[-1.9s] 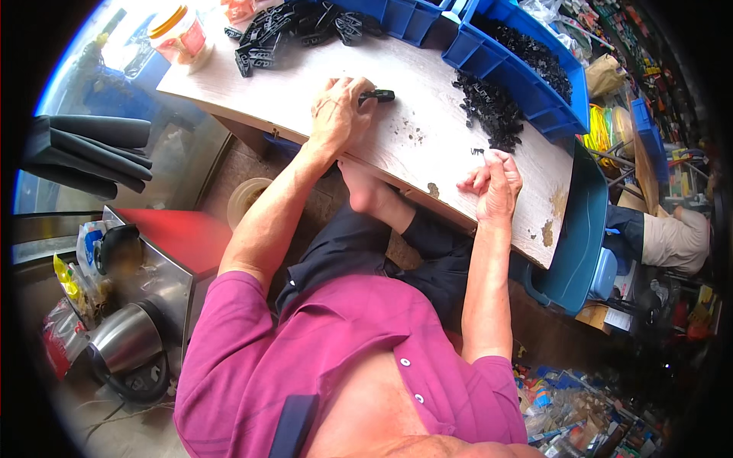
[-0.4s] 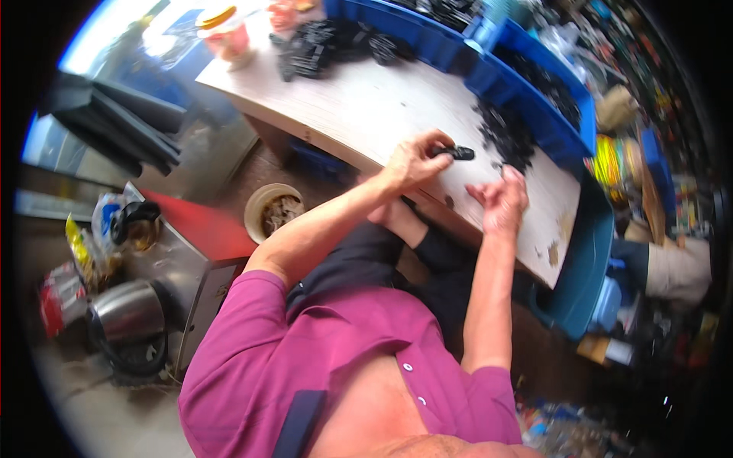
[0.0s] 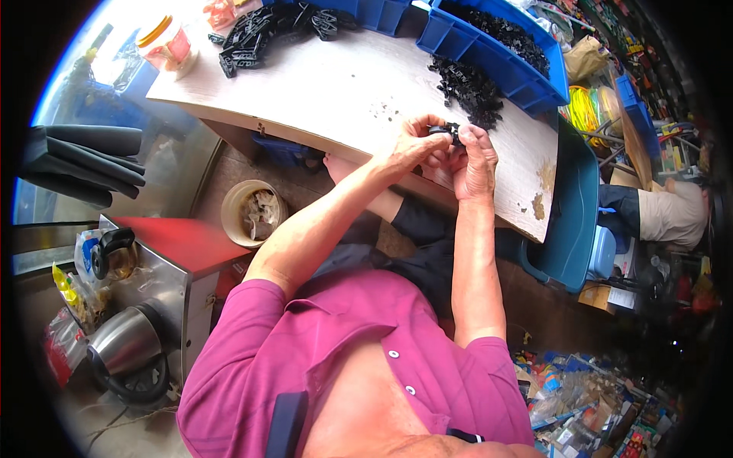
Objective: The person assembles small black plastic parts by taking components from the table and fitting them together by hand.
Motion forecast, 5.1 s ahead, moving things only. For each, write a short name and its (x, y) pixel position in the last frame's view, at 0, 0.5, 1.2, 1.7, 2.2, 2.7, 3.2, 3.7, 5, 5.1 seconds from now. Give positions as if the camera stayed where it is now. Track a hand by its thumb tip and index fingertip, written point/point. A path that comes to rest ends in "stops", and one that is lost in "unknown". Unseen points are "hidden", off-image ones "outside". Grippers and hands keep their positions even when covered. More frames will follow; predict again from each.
oblong black plastic housing: (443, 131) (445, 133) (442, 138) (519, 151) (558, 167) hidden hidden hidden hidden hidden
small black plastic clip: hidden hidden hidden hidden hidden (444, 105) (442, 90) (456, 110) (460, 121) (462, 121)
left hand: (451, 137)/(450, 132) (446, 120)/(446, 125) (440, 124)/(440, 128) (448, 101)/(441, 96) (448, 102)/(456, 92) (439, 98)/(448, 90) (435, 84)/(440, 80) (449, 107)/(454, 98) (247, 69)/(247, 53) (257, 69)/(257, 54)
right hand: (466, 132)/(467, 129) (457, 127)/(459, 127) (456, 125)/(447, 135) (531, 157)/(517, 169) (545, 172)/(533, 175) (516, 150)/(509, 157) (490, 130)/(486, 139) (465, 113)/(458, 118) (469, 119)/(466, 125) (471, 119)/(469, 126)

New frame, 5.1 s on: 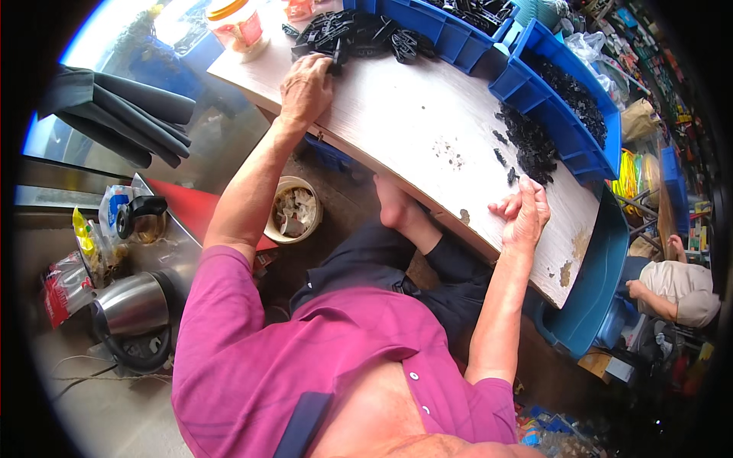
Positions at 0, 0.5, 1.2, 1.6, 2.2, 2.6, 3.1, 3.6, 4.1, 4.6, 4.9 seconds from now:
oblong black plastic housing: (332, 68) (406, 94) (438, 118) (494, 175) (498, 183) (494, 187) (582, 229) hidden hidden hidden hidden
oblong black plastic housing: hidden hidden (368, 69) (368, 69) (368, 69) (368, 69) (368, 69) (368, 69) (368, 69) (369, 69) (387, 85)
left hand: (328, 74)/(331, 59) (401, 99)/(410, 80) (440, 125)/(438, 110) (501, 188)/(503, 175) (499, 174)/(500, 175) (495, 179)/(495, 180) (495, 155)/(495, 149) (519, 192)/(514, 196) (506, 178)/(505, 180) (369, 72)/(371, 59) (388, 85)/(390, 75)
right hand: (526, 178)/(522, 185) (525, 180)/(520, 187) (531, 182)/(526, 182) (517, 177)/(516, 177) (512, 176)/(510, 179) (505, 182)/(497, 196) (590, 240)/(572, 237) (525, 196)/(520, 193) (529, 190)/(520, 187) (521, 191)/(519, 192) (522, 191)/(520, 192)

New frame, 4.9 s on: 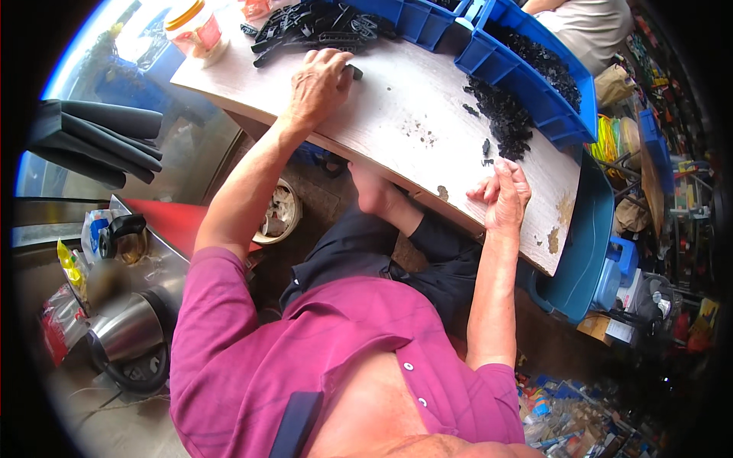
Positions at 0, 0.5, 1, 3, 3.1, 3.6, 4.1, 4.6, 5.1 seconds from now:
oblong black plastic housing: (348, 71) (361, 91) (430, 125) hidden hidden hidden hidden hidden hidden
small black plastic clip: hidden hidden hidden (493, 153) (495, 158) (495, 168) (494, 165) (493, 163) (489, 148)
oblong black plastic housing: hidden hidden hidden hidden hidden hidden (329, 63) (355, 85) (449, 139)
left hand: (351, 72)/(352, 61) (358, 97)/(357, 85) (430, 134)/(428, 121) (487, 149)/(486, 153) (487, 154)/(486, 156) (415, 103)/(417, 84) (325, 54)/(320, 48) (351, 91)/(344, 81) (445, 144)/(446, 130)
right hand: (499, 162)/(497, 163) (499, 163)/(494, 163) (502, 155)/(497, 154) (531, 179)/(524, 178) (509, 167)/(505, 165) (506, 169)/(503, 171) (506, 165)/(502, 168) (504, 165)/(501, 166) (502, 153)/(495, 152)

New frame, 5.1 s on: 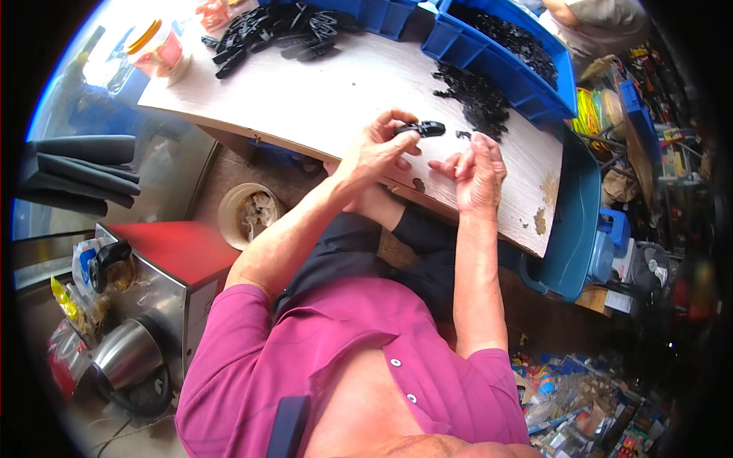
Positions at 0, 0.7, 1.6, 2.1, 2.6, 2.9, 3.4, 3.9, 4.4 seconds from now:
oblong black plastic housing: (421, 129) (450, 148) (501, 160) hidden hidden hidden hidden hidden hidden
small black plastic clip: hidden hidden hidden (459, 124) (465, 145) (461, 149) (461, 143) (434, 140) (434, 141)
oblong black plastic housing: hidden hidden hidden hidden (317, 49) (317, 49) (337, 68) stops
left hand: (417, 135)/(417, 120) (450, 136)/(449, 135) (436, 95)/(436, 80) (456, 122)/(455, 126) (461, 142)/(460, 145) (415, 114)/(409, 96) (341, 67)/(336, 50) (430, 133)/(431, 139) (424, 133)/(426, 130)
right hand: (478, 138)/(471, 138) (463, 144)/(465, 141) (514, 163)/(500, 171) (506, 153)/(500, 151) (472, 146)/(468, 144) (471, 151)/(469, 152) (473, 144)/(470, 147) (441, 141)/(441, 139) (440, 144)/(442, 142)

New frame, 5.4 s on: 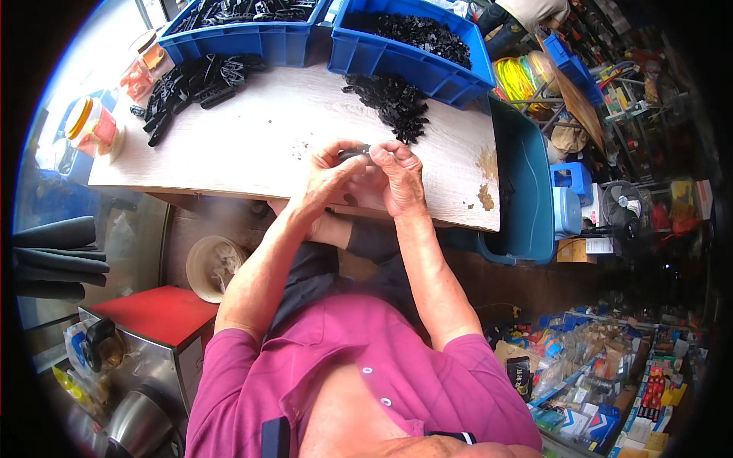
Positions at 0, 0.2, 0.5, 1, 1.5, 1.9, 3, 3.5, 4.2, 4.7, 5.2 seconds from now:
oblong black plastic housing: (355, 152) (353, 152) (358, 156) (359, 163) (425, 144) (505, 155) hidden hidden hidden hidden hidden
small black plastic clip: hidden hidden hidden hidden hidden (350, 98) (373, 145) (374, 145) (374, 145) (372, 143) hidden
oblong black plastic housing: (218, 98) (218, 98) (218, 98) (218, 98) (218, 98) (218, 98) hidden (240, 122) (249, 136) (344, 153) (359, 154)
left hand: (362, 158)/(364, 148) (360, 157)/(364, 150) (354, 145)/(357, 150) (354, 151)/(357, 152) (345, 90)/(338, 81) (348, 107)/(346, 101) (226, 83)/(214, 85) (240, 113)/(232, 109) (251, 143)/(242, 134) (349, 159)/(348, 147) (362, 148)/(361, 146)
right hand: (378, 150)/(377, 148) (374, 150)/(374, 148) (368, 149)/(368, 148) (367, 152)/(367, 164) (442, 143)/(431, 161) (469, 149)/(461, 154) (385, 143)/(385, 146) (386, 143)/(385, 145) (386, 144)/(385, 143) (378, 142)/(376, 141) (373, 148)/(374, 143)

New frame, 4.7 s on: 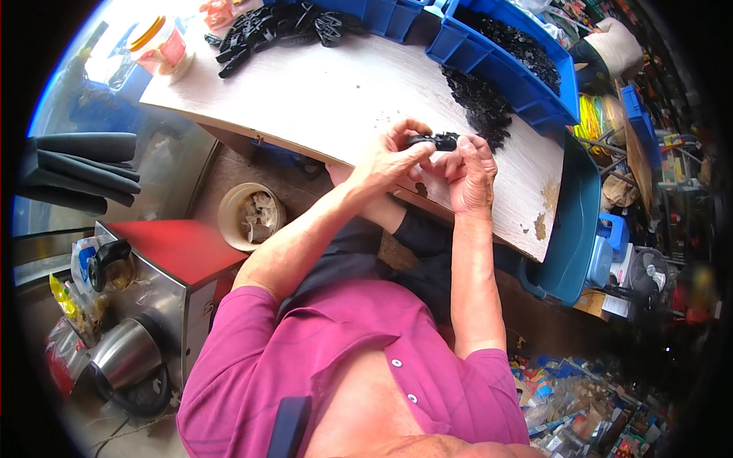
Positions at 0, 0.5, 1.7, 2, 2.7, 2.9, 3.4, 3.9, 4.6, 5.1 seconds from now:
oblong black plastic housing: (433, 142) (446, 148) (571, 205) hidden hidden hidden hidden hidden hidden hidden
small black plastic clip: hidden hidden hidden hidden (471, 156) (466, 154) (452, 151) (450, 147) (429, 139) (425, 144)
oblong black plastic housing: hidden hidden hidden hidden hidden hidden (233, 61) (308, 89) (317, 89) (319, 88)
left hand: (431, 150)/(431, 137) (447, 142)/(445, 140) (473, 153)/(477, 147) (469, 148)/(472, 142) (465, 154)/(465, 156) (461, 152)/(460, 154) (225, 56)/(213, 65) (311, 88)/(296, 68) (417, 138)/(417, 140) (336, 88)/(311, 79)
right hand: (464, 141)/(461, 139) (455, 145)/(457, 141) (567, 209)/(552, 210) (523, 176)/(518, 183) (480, 158)/(478, 157) (472, 155)/(471, 152) (465, 154)/(464, 155) (462, 149)/(461, 150) (434, 151)/(436, 139) (438, 147)/(439, 146)

